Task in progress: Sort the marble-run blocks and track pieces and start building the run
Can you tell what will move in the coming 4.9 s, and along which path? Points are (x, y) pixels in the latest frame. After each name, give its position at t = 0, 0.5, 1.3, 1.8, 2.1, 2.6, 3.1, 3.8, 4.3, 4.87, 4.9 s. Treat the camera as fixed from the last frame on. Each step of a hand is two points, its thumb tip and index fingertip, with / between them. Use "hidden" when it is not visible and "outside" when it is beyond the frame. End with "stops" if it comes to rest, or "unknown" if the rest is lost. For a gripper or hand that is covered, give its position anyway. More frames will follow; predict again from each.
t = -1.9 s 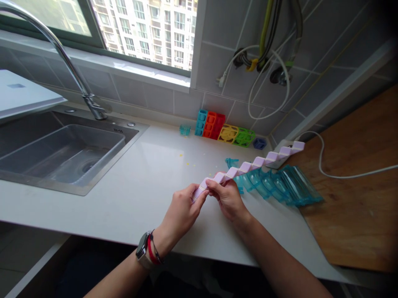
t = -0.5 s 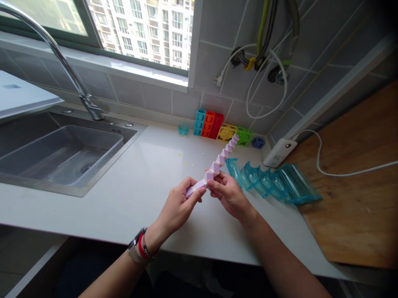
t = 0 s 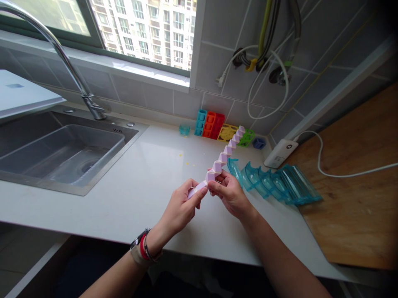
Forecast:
lilac twisted snake puzzle: (221, 161) (226, 156) (249, 150) (253, 169) (249, 167) (234, 169) (223, 167) (242, 153) (246, 161) (187, 165) (186, 167)
left hand: (206, 187)/(201, 197) (205, 185)/(200, 197) (201, 182)/(200, 197) (204, 192)/(195, 201) (207, 193)/(197, 203) (210, 195)/(209, 206) (207, 190)/(204, 201) (203, 186)/(198, 207) (197, 178)/(198, 190) (120, 155)/(137, 162) (120, 156)/(137, 161)
right hand: (209, 182)/(209, 172) (206, 186)/(210, 172) (209, 183)/(215, 168) (207, 182)/(213, 175) (210, 182)/(216, 174) (217, 187)/(216, 172) (208, 183)/(211, 172) (205, 192)/(212, 166) (204, 189)/(207, 174) (236, 162)/(229, 161) (235, 162)/(229, 162)

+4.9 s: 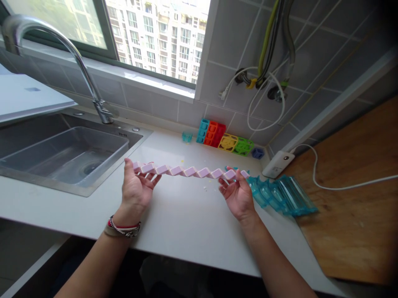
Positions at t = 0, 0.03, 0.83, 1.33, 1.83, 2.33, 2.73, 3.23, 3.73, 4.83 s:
lilac twisted snake puzzle: (190, 171) (189, 173) (189, 170) (181, 186) (177, 203) (155, 175) (161, 168) (161, 163) (162, 152) (160, 159)
left hand: (128, 159)/(143, 165) (127, 159)/(143, 165) (138, 160)/(147, 160) (141, 196)/(139, 193) (144, 254)/(143, 250) (143, 200)/(137, 206) (147, 189)/(137, 199) (154, 178)/(141, 186) (154, 167)/(147, 165) (200, 201)/(202, 189)
right hand: (237, 170)/(230, 169) (235, 171)/(230, 170) (231, 176)/(228, 170) (226, 173)/(223, 172) (210, 184)/(208, 175) (215, 183)/(209, 177) (211, 181)/(204, 179) (208, 180)/(203, 181) (212, 172)/(202, 180) (198, 191)/(195, 190)

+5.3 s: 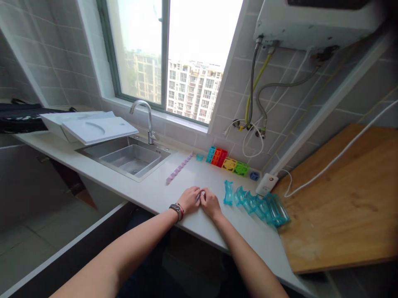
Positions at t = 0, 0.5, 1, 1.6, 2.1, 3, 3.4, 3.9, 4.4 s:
small teal ring connector: (200, 156) (200, 156) (200, 156) (200, 156) (200, 156) (197, 166) stops
left hand: (202, 197)/(204, 193) (204, 198)/(204, 192) (202, 194)/(201, 188) (199, 185)/(201, 182) (199, 156)/(198, 153) (194, 167)/(193, 168) (199, 158)/(197, 156) (202, 160)/(201, 157) (236, 173)/(235, 169)

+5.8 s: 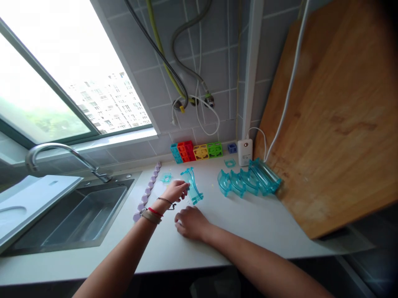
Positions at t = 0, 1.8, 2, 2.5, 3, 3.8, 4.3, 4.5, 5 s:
teal wavy track: (192, 185) outside (161, 262) (145, 229) (143, 231) stops
teal wavy track: (193, 189) (260, 229) (259, 228) (259, 228) (257, 235) stops
teal curved track: (223, 183) (223, 183) (223, 183) (223, 183) (222, 180) (184, 195) (163, 178) stops
teal curved track: (223, 186) (223, 186) (223, 186) (223, 186) (222, 184) (176, 240) (174, 246) (172, 247) (184, 215)
left hand: (192, 185)/(186, 192) outside (163, 256)/(155, 274) (151, 223)/(141, 233) (138, 281)/(150, 283) (170, 229)/(179, 227) (167, 231)/(179, 230) (165, 232)/(178, 230) (182, 207)/(187, 206)
right hand: (176, 227)/(176, 224) (267, 213)/(269, 213) (269, 215)/(268, 216) (269, 213)/(266, 214) (219, 190)/(222, 189) (183, 206)/(186, 209) (164, 181)/(166, 181) (162, 183)/(165, 179) (182, 220)/(194, 221)

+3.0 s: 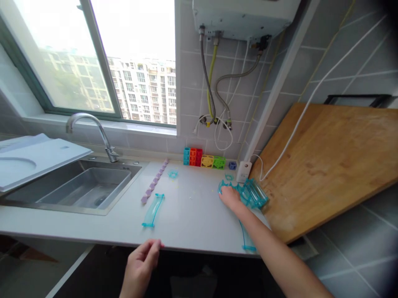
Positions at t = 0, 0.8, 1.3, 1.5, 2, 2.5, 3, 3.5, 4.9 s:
teal curved track: (222, 188) (195, 189) (171, 173) stops
teal curved track: (221, 191) (181, 223) (182, 228) (181, 228) (194, 205) (204, 198) (228, 170) (228, 171) (230, 175)
teal curved track: (233, 193) (233, 193) (233, 193) (233, 193) (233, 193) (233, 193) (233, 193) (233, 193) (257, 223)
teal curved track: (232, 196) (232, 196) (232, 196) (232, 196) (232, 196) (232, 196) (232, 196) (232, 196) (185, 227)
left hand: (158, 240)/(160, 248) (182, 212)/(185, 214) (178, 213)/(184, 216) (177, 213)/(183, 216) (193, 197)/(194, 199) (201, 198)/(202, 196) (189, 220)/(192, 222) (191, 225)/(194, 227) (187, 225)/(187, 220)
right hand: (220, 194)/(222, 195) (195, 197)/(197, 199) (173, 175)/(174, 176) (171, 176)/(174, 174) (191, 208)/(199, 212) (200, 202)/(203, 202) (224, 172)/(228, 171) (225, 172)/(230, 171) (256, 223)/(260, 228)

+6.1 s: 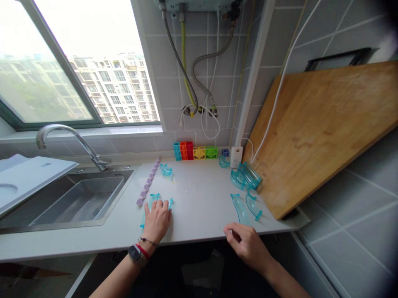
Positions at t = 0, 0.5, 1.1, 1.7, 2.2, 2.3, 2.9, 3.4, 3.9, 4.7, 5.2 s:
teal curved track: (237, 177) (235, 177) (195, 184) (176, 168) (173, 168) stops
teal curved track: (236, 180) (233, 179) (178, 213) (171, 218) (174, 210) (177, 204) (211, 166) stops
teal straight track: (246, 175) (246, 175) (246, 175) (246, 175) (246, 175) (246, 175) (246, 175) (247, 180) (245, 179) (218, 198) (226, 203)
teal straight track: (245, 178) (245, 178) (245, 178) (245, 178) (245, 178) (245, 178) (245, 178) (246, 182) (243, 181) (193, 213) (177, 236)
left hand: (171, 209)/(170, 206) (188, 232)/(191, 220) (183, 207)/(191, 218) (180, 213)/(185, 220) (178, 204)/(190, 204) (183, 199)/(196, 197) (205, 211)/(208, 212) (204, 210)/(208, 214) (204, 210)/(207, 213) (193, 204)/(195, 203) (177, 223)/(177, 219)
right hand: (227, 231)/(225, 236) (236, 182)/(236, 184) (196, 190)/(200, 195) (175, 170)/(175, 171) (183, 208)/(185, 208) (189, 213)/(185, 203) (215, 171)/(218, 168) (233, 167)/(236, 165) (248, 171)/(247, 170) (213, 198)/(214, 197) (218, 203)/(222, 201)

